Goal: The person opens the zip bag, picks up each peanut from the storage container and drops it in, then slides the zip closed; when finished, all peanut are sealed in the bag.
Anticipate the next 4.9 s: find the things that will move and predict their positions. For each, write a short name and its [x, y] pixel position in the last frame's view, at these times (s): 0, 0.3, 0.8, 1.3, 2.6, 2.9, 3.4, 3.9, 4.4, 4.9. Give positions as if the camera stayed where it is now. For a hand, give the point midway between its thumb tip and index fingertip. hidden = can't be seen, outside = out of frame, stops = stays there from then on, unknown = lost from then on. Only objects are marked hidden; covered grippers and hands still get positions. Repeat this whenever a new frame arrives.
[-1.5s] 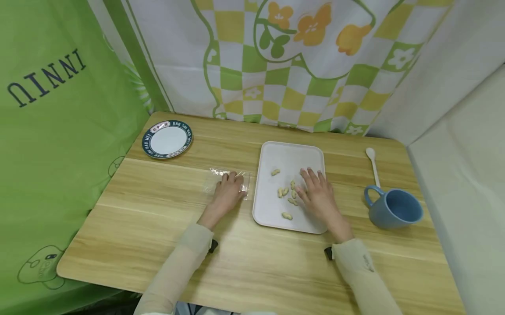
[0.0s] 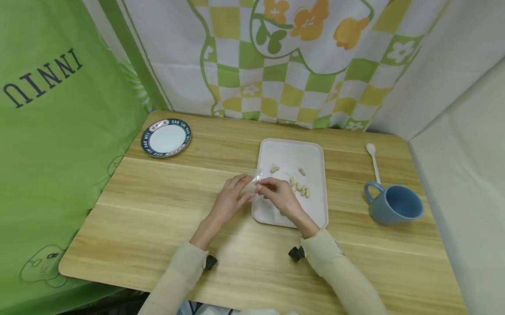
left hand: [257, 185] [258, 185] [255, 183] [256, 187] [244, 192] [243, 194] [255, 191] stops
right hand: [260, 185] [260, 186] [259, 190] [256, 194] [263, 188] [263, 187] [260, 189] [256, 191] [254, 192] [251, 190]

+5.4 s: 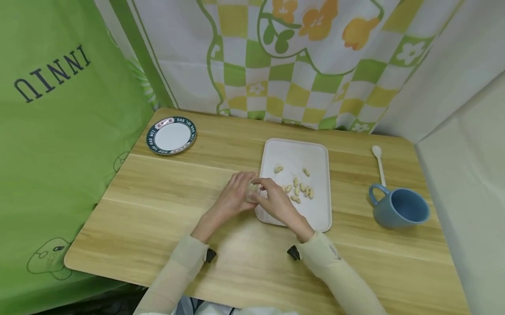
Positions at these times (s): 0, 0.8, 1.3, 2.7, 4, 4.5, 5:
clear plastic zip bag: [252, 192] [248, 184] [248, 183] [250, 180] [253, 177] stops
peanut in shell: [279, 170] [279, 170] [278, 172] [256, 174] hidden hidden hidden
left hand: [260, 188] [257, 183] [257, 182] [262, 179] stops
right hand: [255, 186] [283, 164] [283, 169] [262, 172] [277, 158] [307, 165] [308, 168]

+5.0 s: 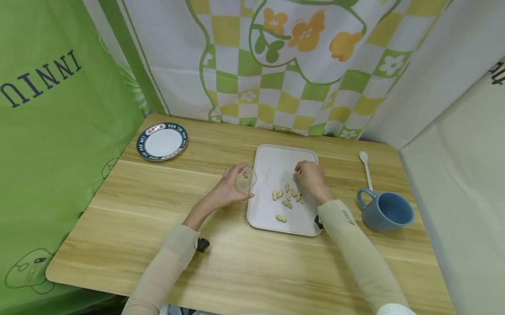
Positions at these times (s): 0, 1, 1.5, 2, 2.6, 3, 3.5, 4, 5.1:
peanut in shell: [297, 176] [298, 175] [287, 167] [266, 169] [253, 175] hidden hidden hidden hidden
peanut in shell: [286, 187] [286, 187] [286, 187] [286, 187] [286, 187] [286, 187] [286, 187] [286, 186] [281, 173]
right hand: [299, 173] [299, 174] [290, 165] [270, 167] [256, 175] [273, 164] [292, 177] [288, 181] [283, 171]

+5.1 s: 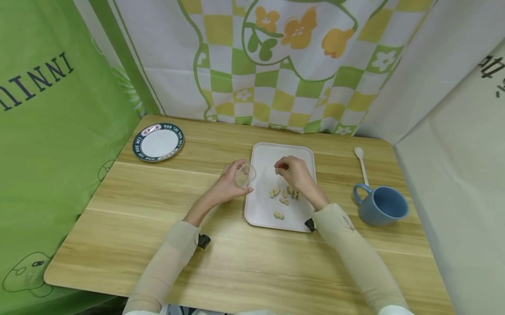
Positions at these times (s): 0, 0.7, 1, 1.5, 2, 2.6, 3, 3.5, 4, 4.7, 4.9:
peanut in shell: [277, 171] [258, 168] [250, 170] [247, 168] hidden hidden hidden hidden hidden hidden hidden
peanut in shell: [279, 215] [279, 215] [279, 215] [279, 215] [279, 215] [275, 213] [276, 214] [272, 208] [266, 190] [254, 171] [251, 172]
right hand: [279, 169] [261, 166] [255, 170] [254, 167] [276, 177] [276, 210] [277, 213] [273, 206] [268, 188] [260, 171] [259, 172]

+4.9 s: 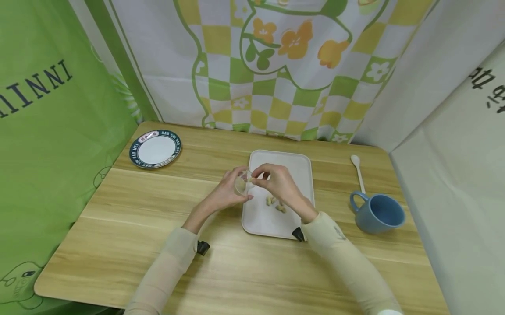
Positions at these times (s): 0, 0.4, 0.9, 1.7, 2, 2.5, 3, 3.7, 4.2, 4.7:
peanut in shell: [281, 208] [281, 208] [281, 208] [281, 208] [279, 208] [279, 207] [278, 190] [263, 173] [252, 176] [249, 173]
right hand: [256, 178] [255, 179] [279, 188] [282, 209] [283, 208] [283, 208] [284, 191] [271, 172] [259, 175] [257, 173]

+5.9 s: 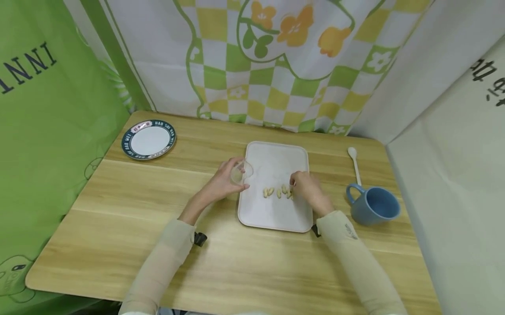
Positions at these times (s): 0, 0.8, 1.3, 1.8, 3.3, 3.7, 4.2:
peanut in shell: [291, 194] [291, 193] [293, 192] [288, 172] [247, 168] [244, 165] hidden
right hand: [295, 186] [296, 189] [298, 191] [290, 168] [254, 166] [254, 165] [287, 179]

